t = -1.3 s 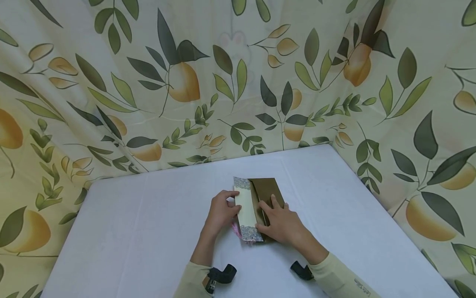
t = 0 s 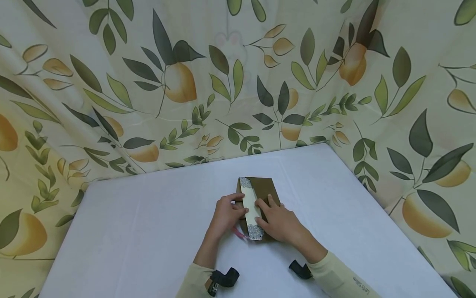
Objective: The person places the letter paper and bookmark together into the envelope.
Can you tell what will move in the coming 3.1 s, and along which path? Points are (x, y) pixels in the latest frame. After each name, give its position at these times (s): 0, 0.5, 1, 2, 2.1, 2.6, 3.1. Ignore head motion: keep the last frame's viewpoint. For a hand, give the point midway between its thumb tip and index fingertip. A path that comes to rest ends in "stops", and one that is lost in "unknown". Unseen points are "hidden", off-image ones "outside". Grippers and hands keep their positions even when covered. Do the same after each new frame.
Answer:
right hand: (264, 211) (263, 213) (262, 213) (260, 214) (260, 214) (259, 215) (257, 220)

